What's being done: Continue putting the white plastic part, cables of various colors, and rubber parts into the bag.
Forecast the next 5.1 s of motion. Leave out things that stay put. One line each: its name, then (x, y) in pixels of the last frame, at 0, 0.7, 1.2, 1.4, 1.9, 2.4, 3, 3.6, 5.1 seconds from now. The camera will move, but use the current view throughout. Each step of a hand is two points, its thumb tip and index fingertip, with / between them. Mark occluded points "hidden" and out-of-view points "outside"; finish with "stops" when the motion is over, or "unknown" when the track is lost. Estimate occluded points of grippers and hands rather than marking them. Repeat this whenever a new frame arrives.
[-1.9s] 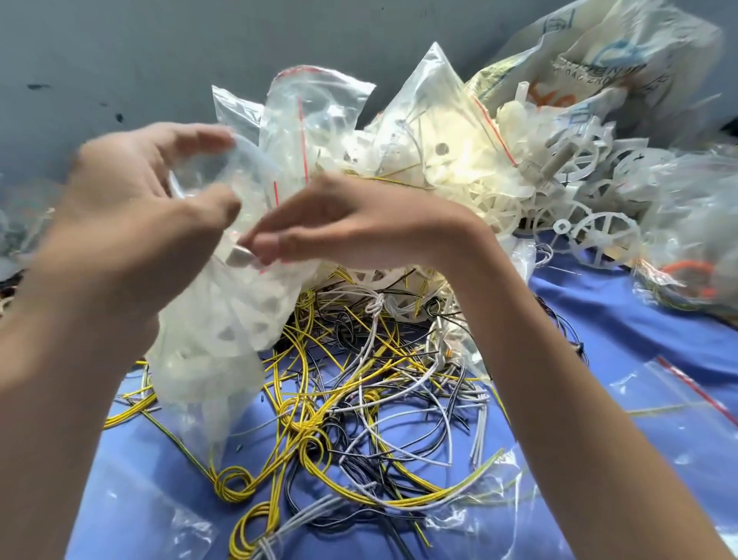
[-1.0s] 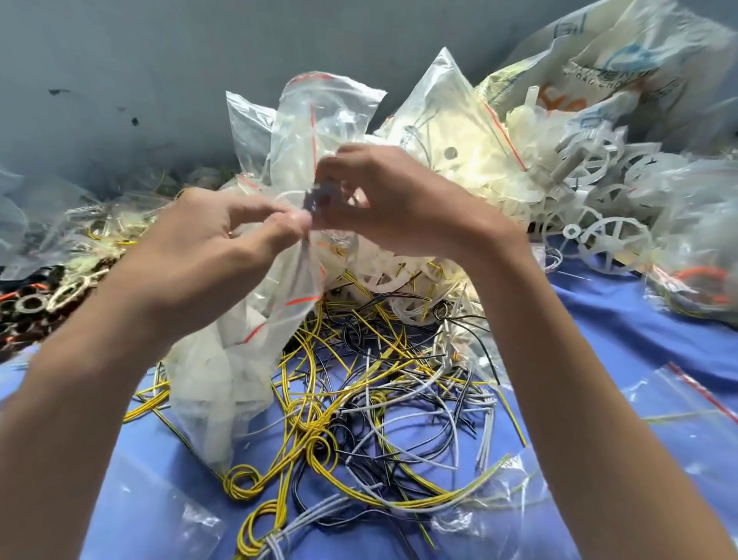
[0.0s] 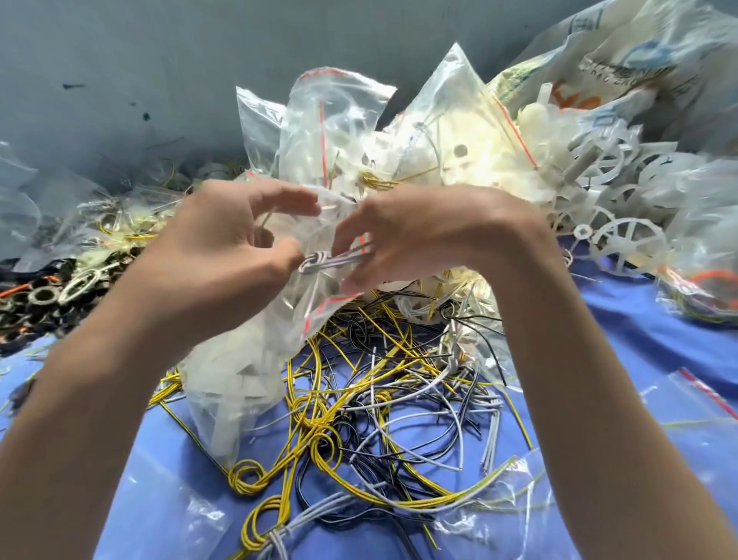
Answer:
large clear zip bag with red seal: (259, 335) (241, 308) (253, 314) (255, 315) (262, 333) (244, 344) (240, 324) (231, 308) (241, 336)
knotted white cable bundle: (331, 261) (251, 308) (259, 308) (263, 303) (283, 299) hidden hidden hidden hidden
knotted black cable bundle: hidden hidden (392, 320) (390, 229) (316, 240) (351, 322) hidden hidden hidden
looped yellow cable bundle: (346, 472) (346, 472) (346, 472) (346, 472) (346, 472) (346, 472) (346, 472) (346, 472) (262, 172)
left hand: (303, 238)/(333, 209) (220, 207)/(256, 173) (243, 214)/(273, 179) (263, 212)/(290, 194) (308, 200)/(325, 210) (274, 223)/(319, 186) (237, 192)/(277, 141) (158, 183)/(199, 156) (245, 150)/(280, 203)
right hand: (341, 288)/(335, 275) (367, 244)/(341, 250) (369, 308)/(386, 309) (389, 223)/(408, 243) (318, 185)/(323, 198) (286, 274)/(270, 278) (281, 273)/(238, 242) (328, 401)/(304, 380) (257, 210)/(254, 189)

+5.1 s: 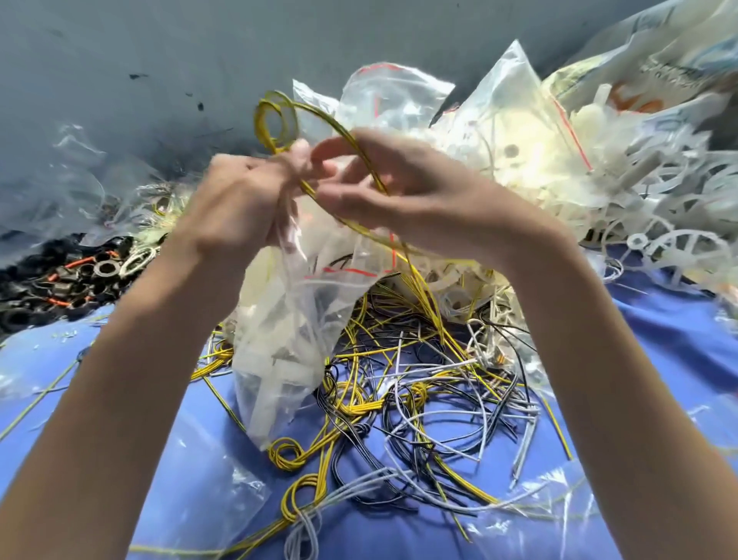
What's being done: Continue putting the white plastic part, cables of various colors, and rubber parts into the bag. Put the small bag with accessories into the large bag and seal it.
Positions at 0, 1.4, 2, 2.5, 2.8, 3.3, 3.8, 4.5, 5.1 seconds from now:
large clear zip bag with red seal: (294, 318) (292, 328) (297, 290) (308, 295) (279, 282) (290, 292) (316, 311) (312, 303) (312, 339)
looped yellow cable bundle: (329, 162) (275, 322) (279, 318) (287, 322) (264, 310) (278, 320) (312, 305) (284, 328) hidden
small clear bag of accessories: hidden hidden hidden (548, 277) (532, 251) (485, 200) (384, 114) (340, 280) (338, 290)
left hand: (312, 139)/(340, 193) (332, 201)/(371, 167) (262, 187)/(294, 151) (293, 194)/(317, 165) (228, 169)/(230, 124) (246, 183)/(302, 150) (326, 231)/(351, 231) (310, 173)/(349, 149) (391, 326)/(328, 305)
right hand: (321, 197)/(316, 178) (316, 295)/(296, 293) (506, 234)/(498, 209) (529, 266)/(555, 251) (517, 188)/(533, 222) (513, 91)/(495, 130) (463, 38)/(405, 49) (330, 233)/(336, 204) (357, 283)/(338, 231)

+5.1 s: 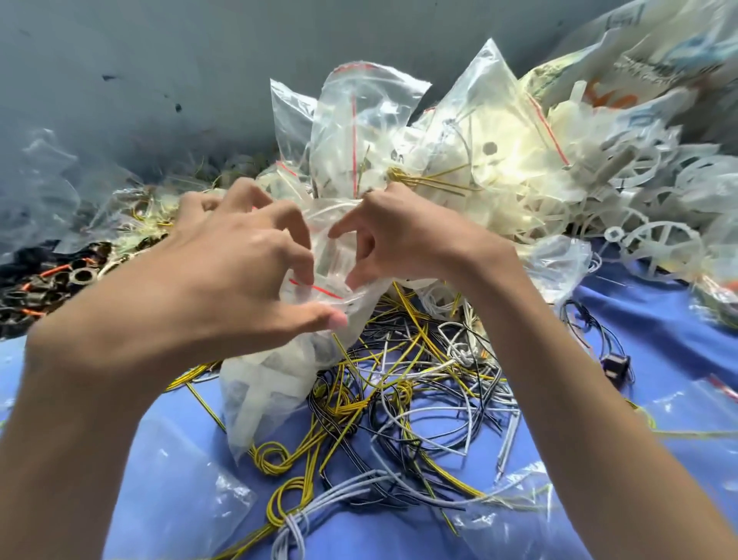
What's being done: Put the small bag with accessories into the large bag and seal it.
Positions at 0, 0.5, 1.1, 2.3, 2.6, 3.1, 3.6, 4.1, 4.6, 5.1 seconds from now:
large clear zip bag with red seal: (294, 341) (300, 330) (322, 289) (351, 241) (356, 248) (356, 260) (352, 280) (354, 276) (354, 267) (351, 249)
looped yellow cable bundle: hidden hidden (369, 276) (380, 247) (382, 256) (380, 265) (377, 279) (377, 273) (381, 261) (377, 251)
small clear bag of accessories: (319, 291) (317, 300) (324, 306) (357, 282) (359, 289) (360, 299) (356, 310) (354, 307) (357, 299) (354, 292)
left hand: (370, 326)/(308, 306) (346, 295)/(310, 282) (279, 229)/(285, 238) (241, 176)/(229, 119) (267, 184)/(270, 171) (269, 198)/(274, 196) (315, 216)/(315, 210) (314, 194)/(311, 193) (310, 194)/(317, 169) (251, 180)/(258, 159)
right hand: (340, 283)/(319, 231) (359, 262)/(361, 252) (376, 256)/(364, 222) (434, 130)/(437, 129) (426, 152)/(424, 157) (405, 165)/(398, 169) (355, 202)/(348, 199) (335, 185)/(332, 191) (346, 169)/(346, 176) (382, 137)/(377, 140)

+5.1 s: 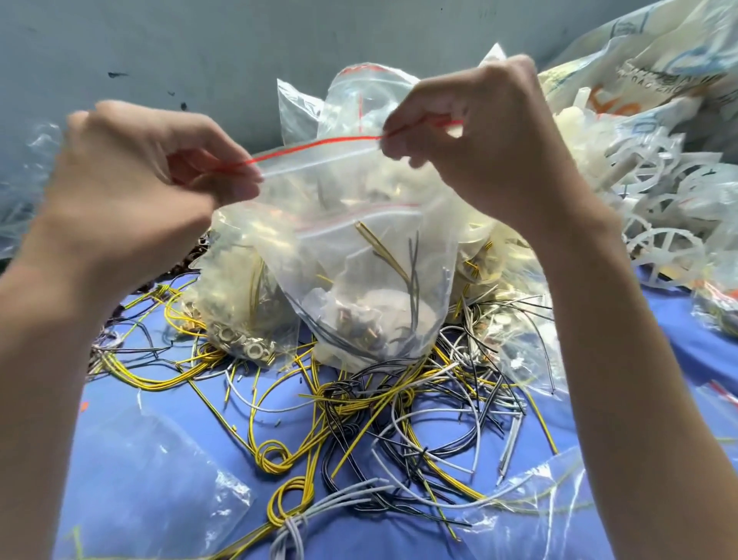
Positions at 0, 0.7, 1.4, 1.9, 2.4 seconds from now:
large clear zip bag with red seal: (357, 248) (357, 278) (354, 270) (386, 235) (287, 138)
looped yellow cable bundle: (383, 251) (375, 272) (377, 273) (404, 226) hidden
small clear bag of accessories: (360, 291) (357, 307) (357, 307) (379, 282) (332, 147)
left hand: (260, 177)/(267, 156) (332, 184)/(329, 184) (312, 192)/(304, 189) (399, 263)/(346, 303) (257, 130)/(310, 125)
right hand: (391, 137)/(385, 141) (330, 178)/(338, 183) (379, 190)/(387, 201) (418, 113)/(415, 127) (366, 231)/(322, 127)

